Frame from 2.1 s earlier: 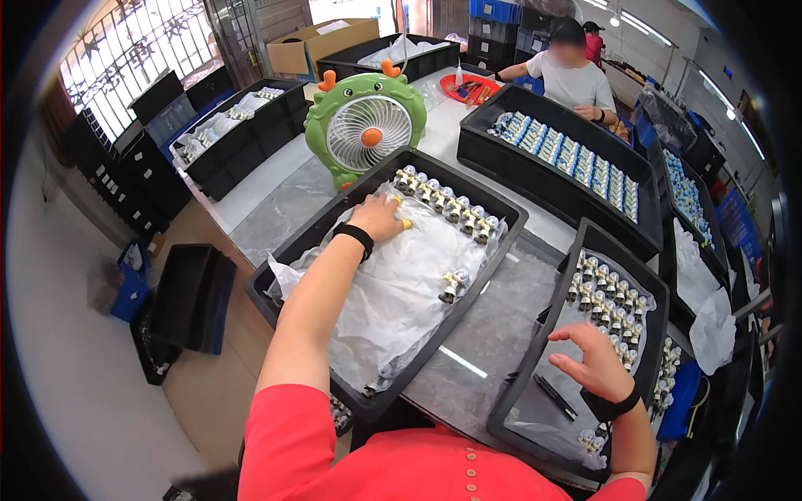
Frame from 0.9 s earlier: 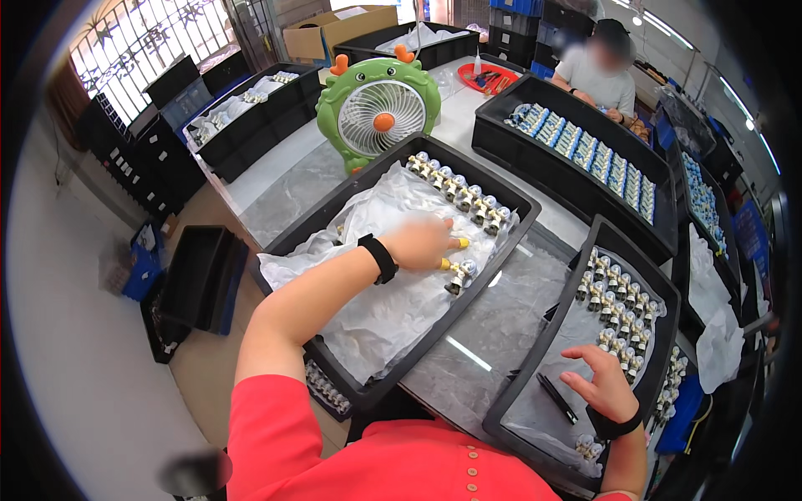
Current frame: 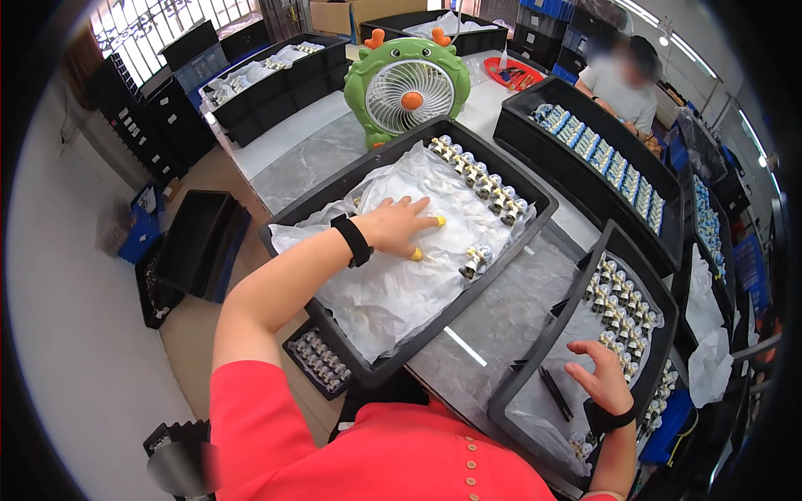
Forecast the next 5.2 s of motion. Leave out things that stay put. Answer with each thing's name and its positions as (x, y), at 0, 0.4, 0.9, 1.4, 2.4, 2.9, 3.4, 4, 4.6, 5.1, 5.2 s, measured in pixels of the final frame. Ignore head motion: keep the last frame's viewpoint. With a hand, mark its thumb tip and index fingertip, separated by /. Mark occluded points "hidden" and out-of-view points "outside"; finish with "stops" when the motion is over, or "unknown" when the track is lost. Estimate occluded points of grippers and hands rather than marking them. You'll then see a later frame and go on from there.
white tissue paper sheet: (395, 257) (395, 267) (387, 234) (387, 234) (407, 249) (407, 248) (397, 245) stops
left hand: (414, 256)/(437, 221) (437, 265)/(456, 239) (476, 250)/(490, 230) (454, 211)/(466, 197) (407, 174)/(417, 162) (413, 167)/(419, 158) (479, 210)/(481, 192) (558, 390)/(575, 385) (566, 375)/(572, 372) (571, 360)/(578, 356) (569, 356)/(578, 349)

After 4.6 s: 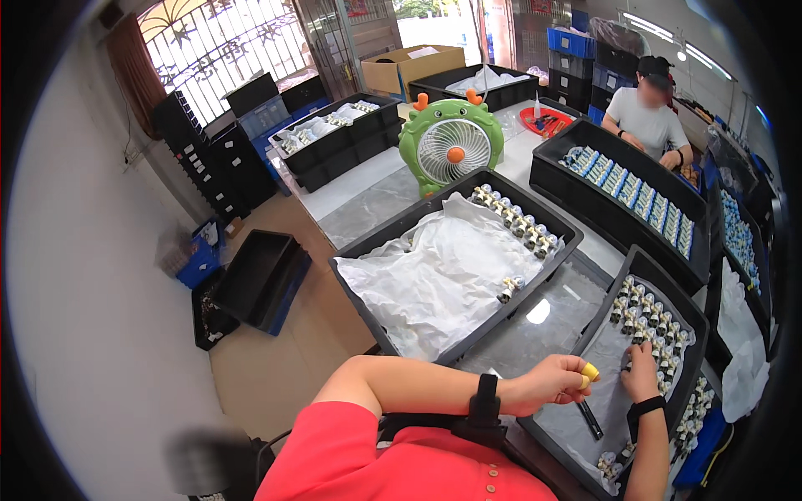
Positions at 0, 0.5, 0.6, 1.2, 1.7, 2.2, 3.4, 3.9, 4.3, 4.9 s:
white-haired figurine: (635, 347) (630, 360) (632, 361) (595, 348) (594, 349) (593, 356) (586, 364) (595, 362) (595, 361) (577, 304)
left hand: (589, 383)/(597, 382) (594, 368)/(602, 366) (592, 364)/(602, 360) (587, 361)/(598, 330) (589, 365)/(596, 331) (588, 349)/(599, 335) (588, 338)/(604, 360) (594, 352)/(613, 353) (599, 363)/(607, 353) (581, 313)/(582, 296)
right hand: (629, 372)/(630, 354) (622, 376)/(631, 351) (625, 373)/(634, 347) (581, 379)/(607, 327) (583, 377)/(608, 329) (578, 380)/(612, 328) (565, 388)/(606, 323) (575, 393)/(616, 326) (579, 390)/(603, 335) (594, 386)/(622, 331)

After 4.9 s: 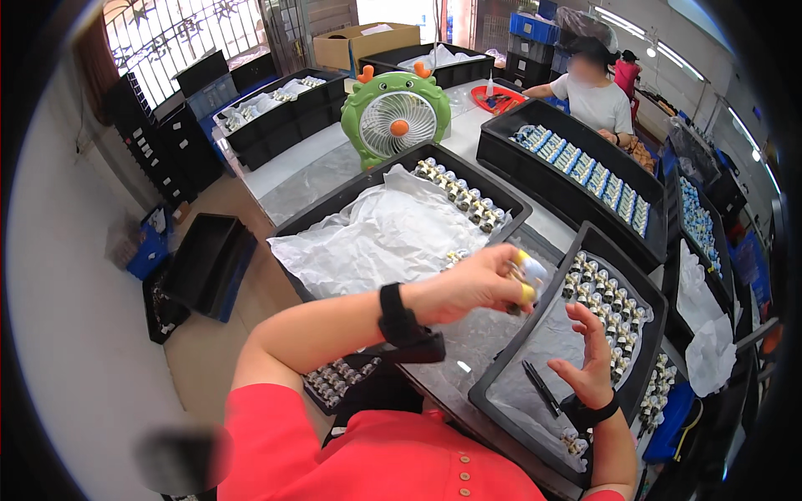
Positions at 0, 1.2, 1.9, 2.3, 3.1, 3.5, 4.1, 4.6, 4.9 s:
white-haired figurine: (526, 279) (440, 244) stops
white tissue paper sheet: (378, 240) (378, 240) (378, 240) (387, 265) (398, 258) (394, 258) (386, 258) (374, 248) (374, 248)
left hand: (530, 289)/(532, 271) (440, 252)/(439, 235) (444, 247)/(441, 235) (440, 231)/(443, 211) (436, 211)/(421, 190) (433, 204)/(416, 184) (436, 190)/(427, 180) (542, 348)/(567, 331) (550, 349)/(558, 336)
right hand: (549, 364)/(576, 307) (563, 340)/(573, 307) (561, 341)/(568, 312) (563, 340)/(568, 320) (563, 341)/(566, 323) (562, 343)/(565, 326) (558, 343)/(562, 326) (543, 359)/(546, 343) (536, 369)/(540, 350)

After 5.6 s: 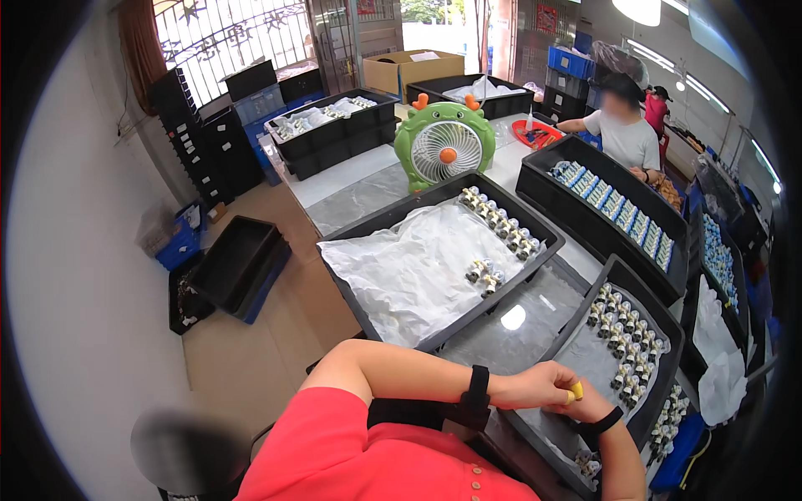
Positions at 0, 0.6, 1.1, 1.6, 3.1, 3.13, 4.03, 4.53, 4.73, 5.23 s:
white-haired figurine: (622, 374) (622, 374) (622, 374) (622, 374) (574, 347) stops
left hand: (570, 400)/(575, 400) (562, 418)/(568, 418) (561, 420)/(569, 418) (554, 422)/(564, 420) (563, 372)/(571, 331) (563, 373)/(570, 331) (562, 370)/(576, 328) (561, 373)/(574, 329) (562, 372)/(573, 329) (565, 345)/(572, 333)
right hand: (546, 409)/(546, 394) (548, 406)/(550, 399) (551, 404)/(549, 396) (558, 394)/(561, 387) (561, 377)/(592, 328) stops

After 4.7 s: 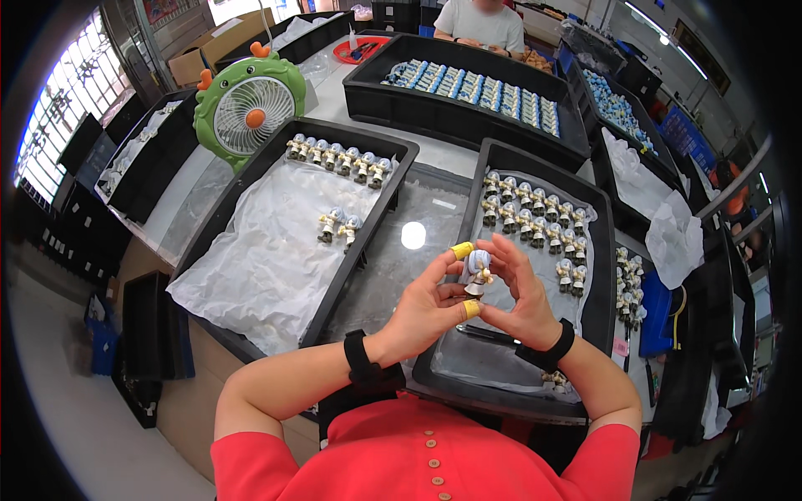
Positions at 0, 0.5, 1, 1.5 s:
white-haired figurine: (476, 272) (479, 276) (475, 298) (474, 297)
left hand: (476, 305)/(469, 247) (465, 274)/(471, 251) (452, 263)/(490, 273) (453, 265)/(496, 278)
right hand: (476, 309)/(495, 236) (475, 308)/(491, 239) (464, 336)/(481, 254) (464, 337)/(479, 263)

